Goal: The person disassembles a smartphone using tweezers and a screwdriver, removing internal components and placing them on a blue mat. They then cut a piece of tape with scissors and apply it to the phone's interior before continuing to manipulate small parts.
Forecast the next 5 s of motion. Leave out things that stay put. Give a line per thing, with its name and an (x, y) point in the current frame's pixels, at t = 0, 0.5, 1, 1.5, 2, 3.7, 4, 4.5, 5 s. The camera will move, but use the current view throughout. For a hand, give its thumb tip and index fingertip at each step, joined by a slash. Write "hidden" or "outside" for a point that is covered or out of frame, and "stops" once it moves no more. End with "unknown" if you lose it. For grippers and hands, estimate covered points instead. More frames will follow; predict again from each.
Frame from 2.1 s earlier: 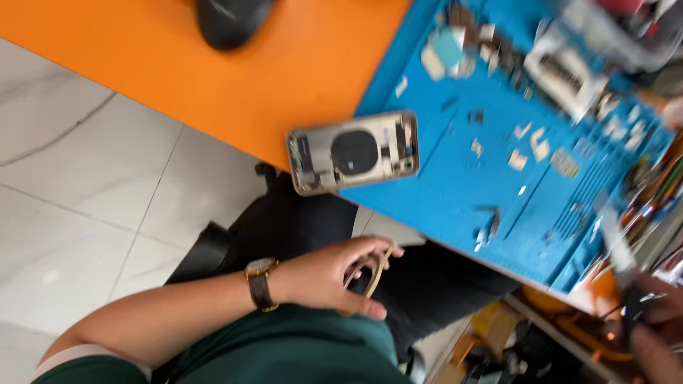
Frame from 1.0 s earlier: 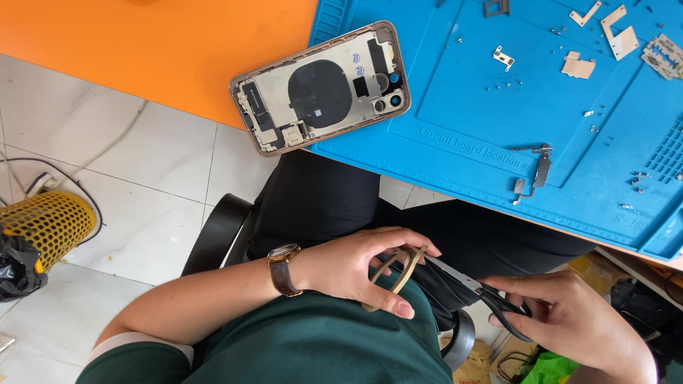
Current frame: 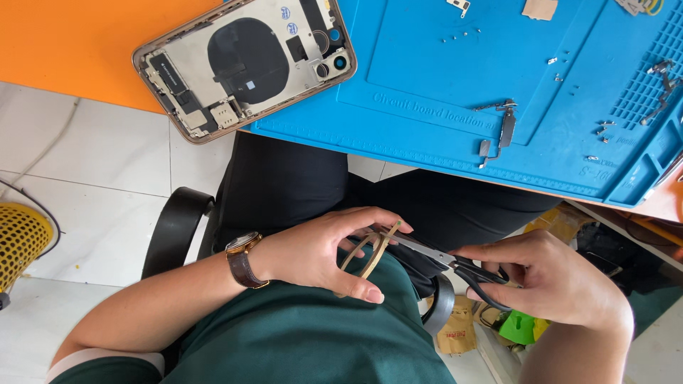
thin beige tape roll: (363, 259) (358, 260) (347, 246) (348, 244) (352, 250) (380, 254) (380, 258) (365, 265) (295, 324)
black-handled scissors: (452, 262) (457, 256) (461, 268) (435, 256) (433, 255) hidden hidden hidden hidden
long beige tape strip: hidden hidden hidden hidden hidden (378, 211) (382, 205) (375, 195) (355, 222)
left hand: (378, 301)/(409, 238) (375, 299)/(407, 227) (372, 275)/(382, 200) (372, 274)/(383, 202) (371, 286)/(386, 203) (379, 299)/(390, 195) (374, 302)/(388, 189) (365, 306)/(382, 180) (255, 359)/(383, 202)
right hand: (480, 292)/(454, 260) (478, 288)/(460, 254) (488, 300)/(458, 262) (460, 290)/(439, 253) (459, 286)/(435, 253) outside outside outside outside/(661, 305)

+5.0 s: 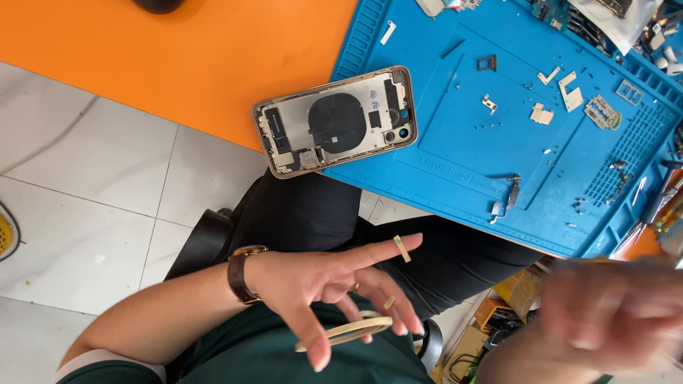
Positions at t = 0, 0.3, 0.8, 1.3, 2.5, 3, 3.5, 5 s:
thin beige tape roll: (346, 332) (309, 328) (303, 321) stops
metal tweezers: hidden (478, 319) (419, 302) (446, 234) (432, 183) (450, 196) (441, 190) (465, 162)
long beige tape strip: (402, 249) (379, 237) (377, 232) (402, 135) (383, 91) (382, 108) (386, 101) (379, 101)
short beige tape piece: (390, 303) (361, 296) (358, 290) (361, 288) (364, 290) (362, 291) (362, 285) (360, 285)
left hand: (320, 357)/(417, 236) (258, 337)/(403, 236) (250, 324)/(403, 234) (255, 319)/(406, 239) (271, 331)/(413, 256) (269, 332)/(412, 259) (269, 329)/(410, 253) (271, 330)/(407, 255)
right hand: (674, 326)/(625, 337) (441, 321)/(464, 302) (405, 322)/(413, 309) (430, 213)/(433, 216) (416, 157)/(411, 151) (420, 171)/(427, 161) (419, 162)/(416, 157) (426, 148)/(419, 142)

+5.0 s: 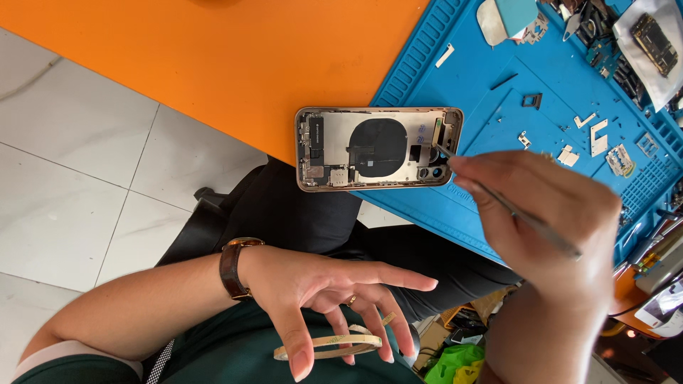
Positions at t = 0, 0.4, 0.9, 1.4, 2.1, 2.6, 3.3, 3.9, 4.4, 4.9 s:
thin beige tape roll: (329, 347) (325, 343) (331, 314) (331, 311) (332, 311) (328, 310) (328, 311) (356, 308) (362, 306) (361, 304)
metal tweezers: (508, 203) (559, 191) (544, 213) (468, 224) (466, 233) (462, 230) (465, 231) (578, 315) (493, 312) (484, 295)
long beige tape strip: (438, 132) (445, 147) (433, 157) stops
short beige tape piece: (387, 318) (385, 314) (381, 279) (381, 276) (381, 272) (378, 269) (378, 267) (395, 271) stops
left hand: (300, 367)/(429, 284) (295, 358)/(426, 276) (305, 325)/(399, 196) (303, 321)/(399, 196) (300, 318)/(398, 191) (296, 316)/(396, 192) (290, 317)/(395, 192) (338, 366)/(395, 208) (348, 373)/(397, 216) (349, 373)/(398, 220)
right hand: (467, 181)/(460, 173) (483, 178)/(482, 168) (478, 210)/(475, 195) (449, 189)/(437, 158) (440, 208)/(428, 172) (414, 216)/(425, 172) (416, 220)/(430, 179) (562, 304)/(515, 246) (449, 315)/(464, 293) (445, 292)/(449, 283)

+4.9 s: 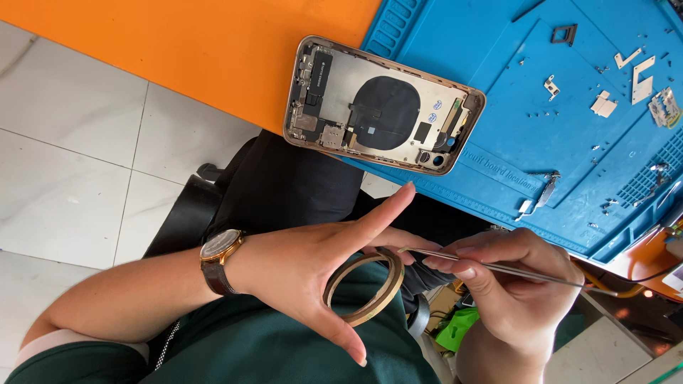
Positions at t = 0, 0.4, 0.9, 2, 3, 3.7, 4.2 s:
thin beige tape roll: (364, 287) (367, 267) (365, 260) (361, 257) (358, 259) (358, 262) (362, 285)
metal tweezers: (506, 270) (560, 202) (551, 135) (550, 127) (456, 201) (449, 216) (502, 321)
short beige tape piece: (401, 251) (442, 192) (429, 138) (420, 129) stops
left hand: (352, 363)/(405, 189) (371, 340)/(403, 170) (373, 331)/(402, 164) (371, 331)/(402, 164) (365, 333)/(400, 165) (367, 336)/(399, 164) (354, 361)/(415, 195)
right hand: (461, 268)/(465, 257) (527, 199)/(520, 197) (496, 130)/(502, 128) (482, 121)/(496, 126) (415, 174)/(429, 126) (412, 171)/(421, 144) (456, 297)/(444, 245)

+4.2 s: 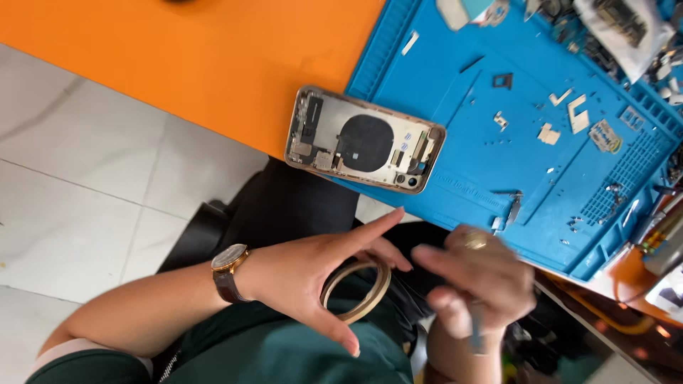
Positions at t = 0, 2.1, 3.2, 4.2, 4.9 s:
open gold smartphone housing: (365, 141) (375, 155) (376, 150) stops
metal tweezers: (475, 320) hidden (521, 228) (514, 194) (513, 194)
left hand: (348, 356)/(398, 215) (366, 216)/(392, 139) (402, 195)/(419, 129) (402, 194)/(407, 102) (402, 194)/(406, 103)

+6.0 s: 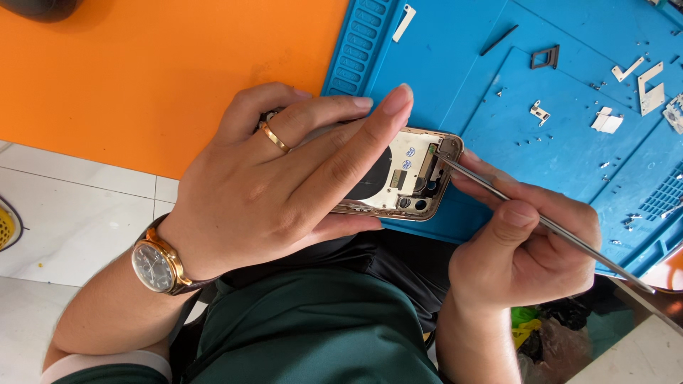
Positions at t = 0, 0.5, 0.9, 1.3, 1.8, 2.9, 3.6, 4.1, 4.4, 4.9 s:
metal tweezers: (545, 221) (544, 226) (541, 225) (541, 221) (546, 215) (545, 213) (529, 276) (462, 308) (450, 285) (432, 283)
left hand: (403, 221)/(397, 111) (402, 221)/(398, 111) (402, 223)/(396, 110) (405, 220)/(397, 109) (405, 212)/(397, 108) (404, 213)/(395, 110) (396, 229)/(403, 121) (370, 230)/(391, 185) (375, 210)/(380, 169) (373, 201)/(371, 168)
right hand: (528, 210)/(518, 190) (530, 213)/(519, 190) (522, 211)/(517, 188) (520, 206)/(514, 182) (529, 207)/(522, 184) (530, 201)/(521, 182) (510, 276)/(491, 247) (433, 314)/(437, 280) (429, 279)/(444, 257) (406, 275)/(422, 255)

